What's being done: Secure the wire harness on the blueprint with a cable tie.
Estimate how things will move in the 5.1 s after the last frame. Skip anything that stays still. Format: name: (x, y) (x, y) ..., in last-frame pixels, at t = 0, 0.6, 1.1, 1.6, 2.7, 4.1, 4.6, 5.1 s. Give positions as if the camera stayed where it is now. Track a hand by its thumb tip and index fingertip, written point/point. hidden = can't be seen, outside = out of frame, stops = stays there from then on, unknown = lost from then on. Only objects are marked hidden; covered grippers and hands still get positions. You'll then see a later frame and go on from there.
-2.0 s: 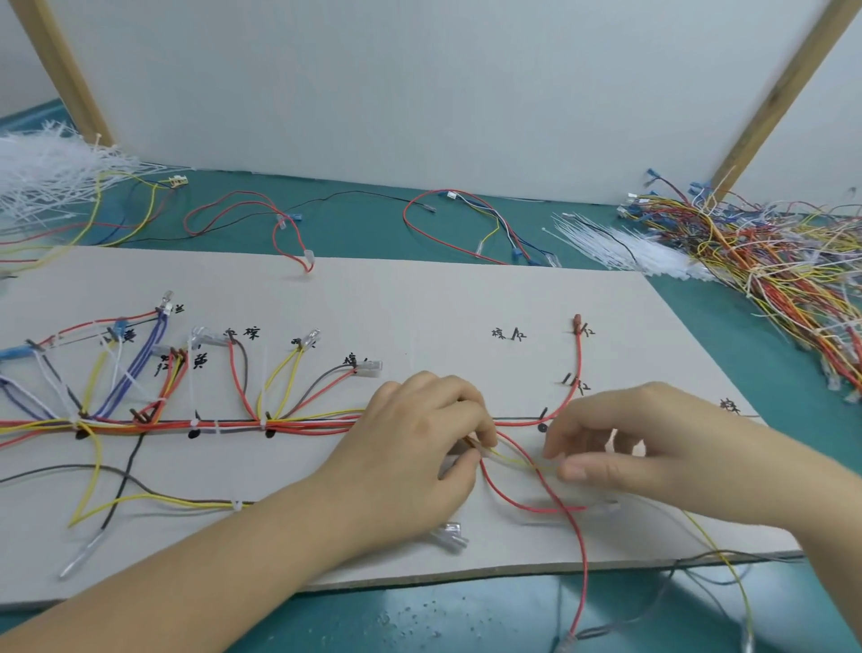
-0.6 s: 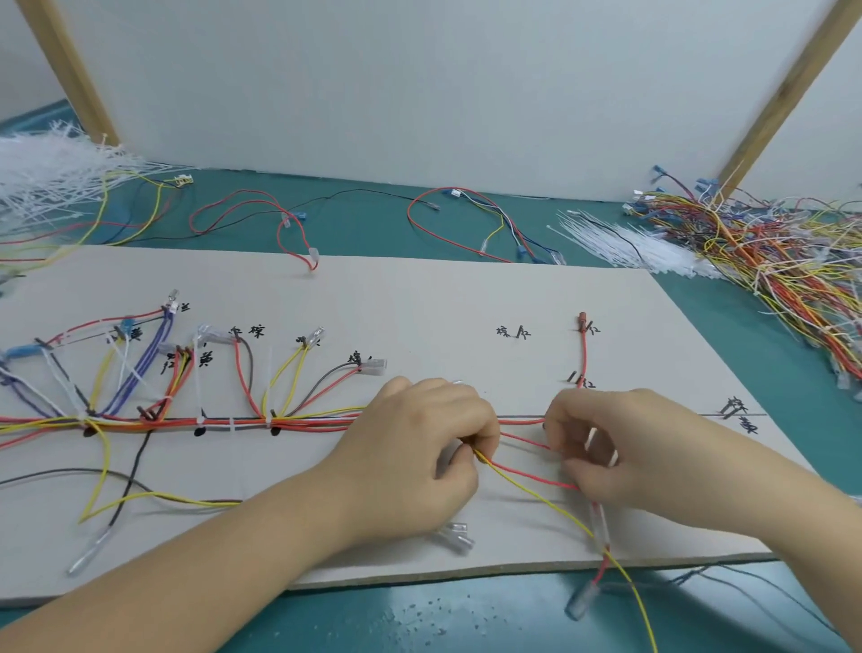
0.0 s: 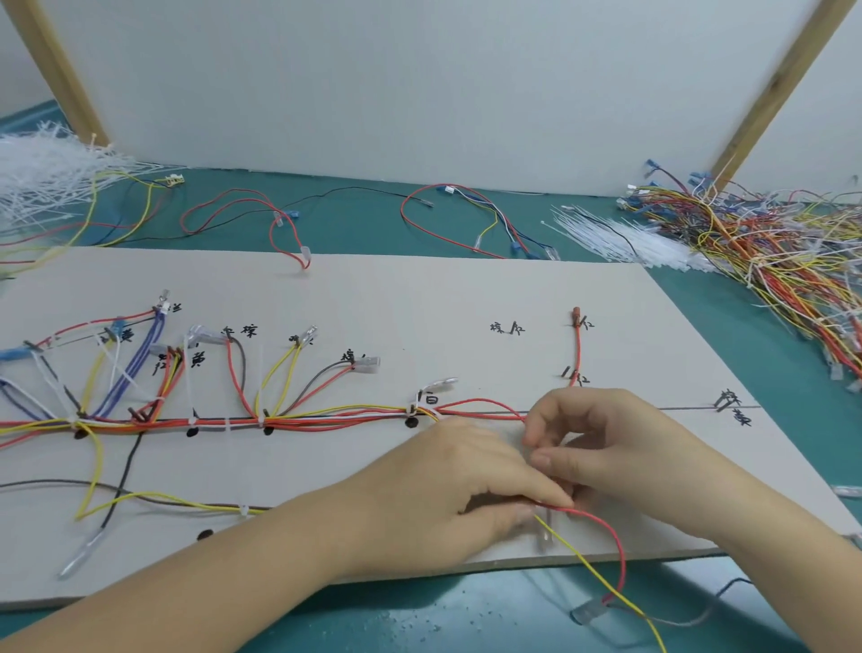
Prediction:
left hand: (530, 505)/(562, 500) (501, 478)/(512, 452) (526, 496)/(536, 421) (521, 493)/(538, 423) (490, 446)/(512, 440) (526, 488)/(548, 454) (536, 511)/(554, 408) (540, 523)/(558, 416)
right hand: (529, 455)/(525, 451) (569, 410)/(561, 423) (578, 370)/(579, 353) (585, 361)/(587, 350) (583, 460)/(593, 472) (616, 464)/(599, 444) (639, 449)/(596, 443) (610, 409)/(603, 417)

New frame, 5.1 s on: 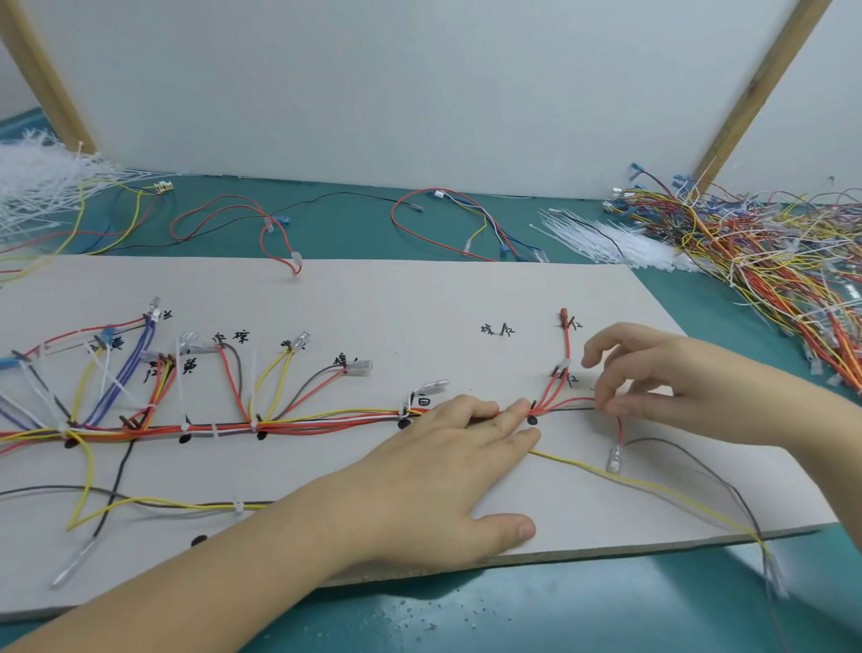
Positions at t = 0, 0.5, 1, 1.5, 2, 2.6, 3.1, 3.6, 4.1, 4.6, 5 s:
left hand: (531, 520)/(548, 415) (534, 523)/(547, 415) (532, 521)/(545, 417) (531, 518)/(546, 416) (527, 509)/(546, 421) (527, 506)/(547, 422) (523, 488)/(537, 435) (514, 474)/(538, 416) (522, 497)/(552, 422) stops
right hand: (598, 407)/(592, 415) (621, 436)/(615, 443) (546, 302)/(548, 302) (512, 313)/(513, 325) (472, 305)/(482, 305) (480, 319)/(480, 322) (482, 365)/(472, 377) (536, 433)/(533, 448) (623, 430)/(600, 443) (716, 401)/(699, 393) (730, 412)/(714, 384)

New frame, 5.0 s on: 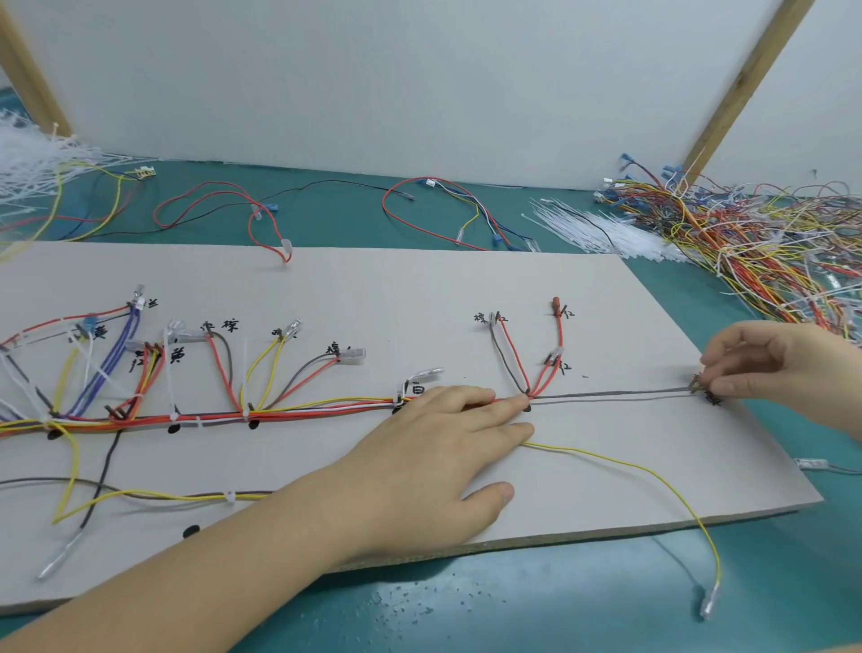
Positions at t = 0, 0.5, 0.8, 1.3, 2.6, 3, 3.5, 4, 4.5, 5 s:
white cable tie: hidden hidden hidden hidden hidden hidden hidden (538, 181) (545, 324) (522, 360)
left hand: (517, 479)/(547, 408) (515, 478)/(549, 402) (513, 476)/(548, 406) (512, 474)/(543, 396) (516, 481)/(545, 387) (521, 487)/(546, 394) (524, 482)/(547, 395) (485, 413)/(529, 384) (491, 394)/(497, 377) (511, 376)/(504, 383)
right hand: (717, 398)/(702, 371) (701, 400)/(691, 379) (695, 400)/(673, 351) (637, 452)/(648, 456) (712, 403)/(683, 382) (612, 243)/(597, 246) (608, 246)/(592, 250) (563, 211)/(537, 202) (550, 300)/(536, 298) (517, 355)/(507, 347)

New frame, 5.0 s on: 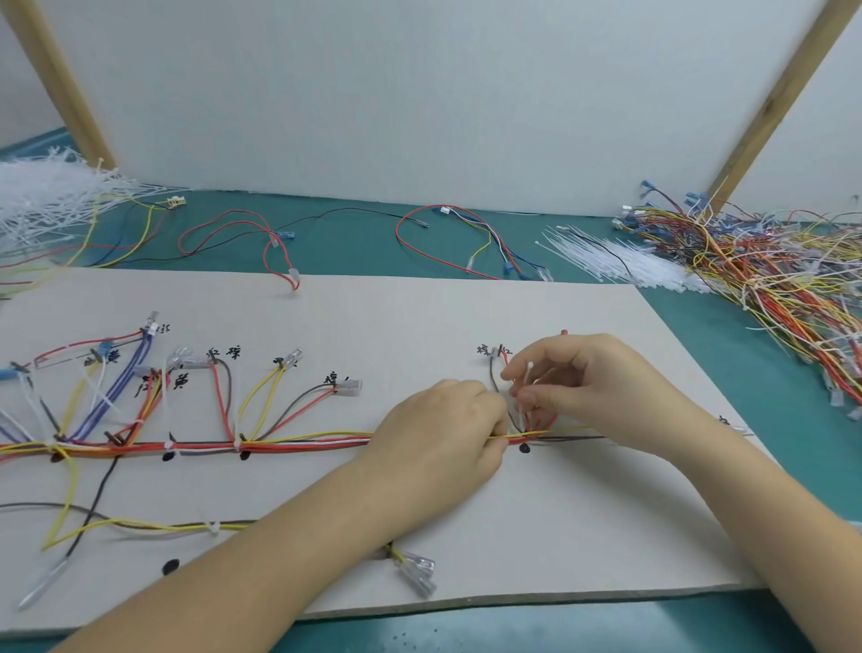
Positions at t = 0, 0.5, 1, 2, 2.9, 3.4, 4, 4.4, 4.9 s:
white cable tie: (521, 397) (534, 377) (533, 390) (530, 417) (531, 421) (535, 411) (543, 401) (553, 403) (531, 402)
left hand: (510, 414)/(501, 422) (513, 443)/(525, 461) (534, 405)/(539, 418) (530, 399)/(515, 388) (535, 391)/(519, 386) (534, 386)/(541, 401) (546, 412)/(538, 434) (539, 422)/(529, 438) (537, 422)/(529, 441)
right hand: (518, 391)/(505, 383) (520, 394)/(517, 388) (521, 398)/(516, 401) (526, 402)/(523, 408) (529, 389)/(530, 397) (538, 377)/(540, 385) (546, 349)/(548, 370) (546, 347)/(550, 370) (558, 367)/(534, 379)

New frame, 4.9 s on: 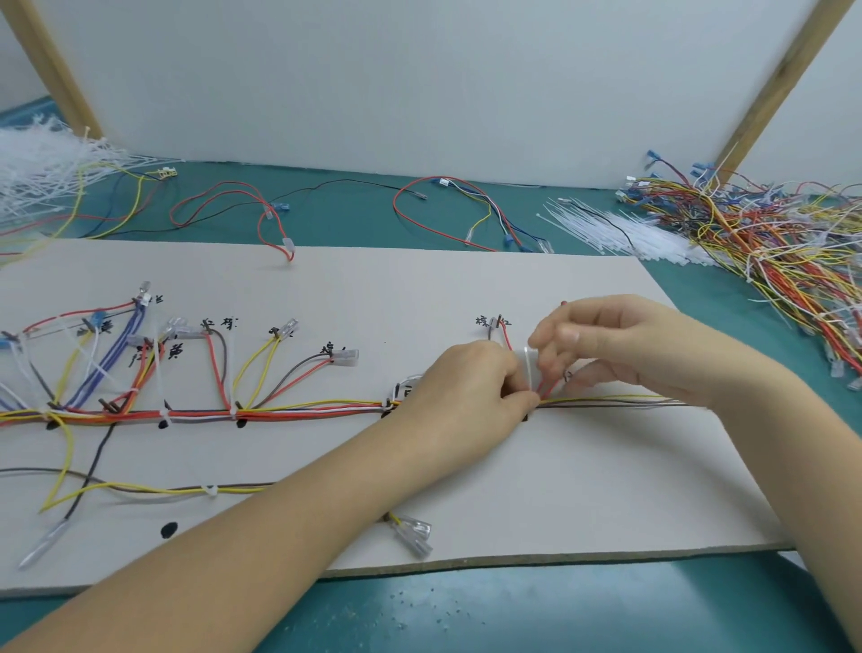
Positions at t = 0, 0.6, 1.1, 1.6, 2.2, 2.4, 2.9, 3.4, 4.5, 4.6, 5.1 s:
multicolored wire harness: (275, 413) (274, 414) (276, 413) (227, 414) (306, 419) (383, 410) (418, 404) stops
white cable tie: (529, 368) (531, 368) (532, 361) hidden hidden hidden (647, 385) hidden hidden hidden hidden
left hand: (535, 391)/(527, 409) (530, 390)/(523, 407) (519, 377)/(527, 373) (405, 392)/(405, 380) (460, 391)/(472, 392) (509, 383)/(532, 382) (263, 225)/(295, 233) (263, 227)/(294, 280) (165, 275)/(189, 279) (143, 329)/(170, 298) (121, 341)/(114, 324)
right hand: (557, 333)/(533, 348) (527, 366)/(534, 377) (540, 318)/(538, 329) (508, 413)/(503, 409) (569, 411)/(579, 415) (625, 408)/(611, 399) (565, 320)/(560, 335) (533, 365)/(531, 382) stops

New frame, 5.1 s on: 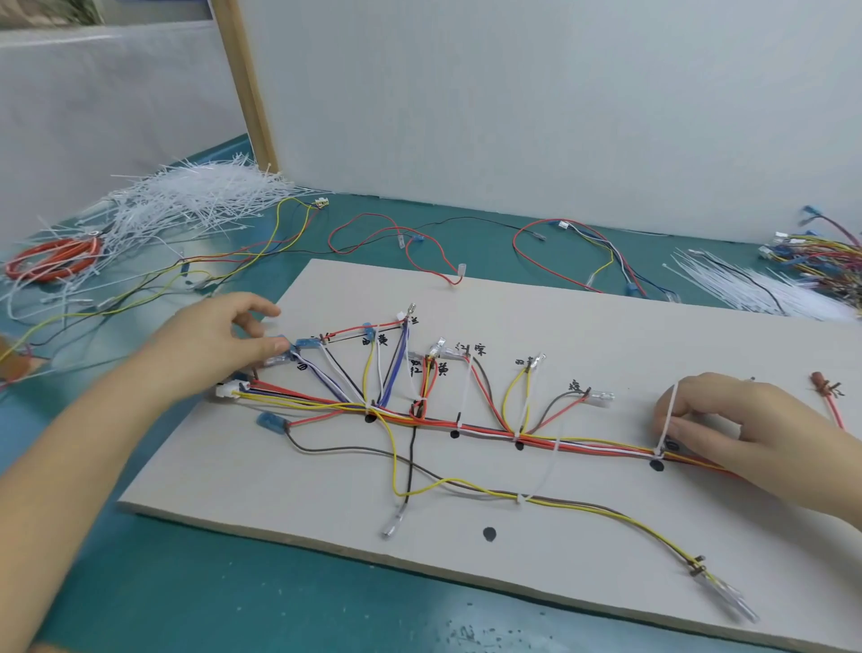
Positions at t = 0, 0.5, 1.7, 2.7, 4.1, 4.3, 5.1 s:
multicolored wire harness: (543, 443) (544, 443) (542, 443) (542, 444) (427, 424) (478, 432) (555, 444)
left hand: (287, 341)/(284, 326) (232, 386)/(242, 377) (445, 340)/(445, 333) (418, 336)/(457, 346) (624, 445)/(632, 406) (610, 506)/(622, 486) (617, 539)/(590, 518)
right hand: (663, 427)/(661, 444) (662, 431)/(660, 449) (659, 431)/(656, 451) (658, 433)/(658, 451) (704, 417)/(675, 419) (678, 438)/(660, 439) (706, 587)/(690, 545)

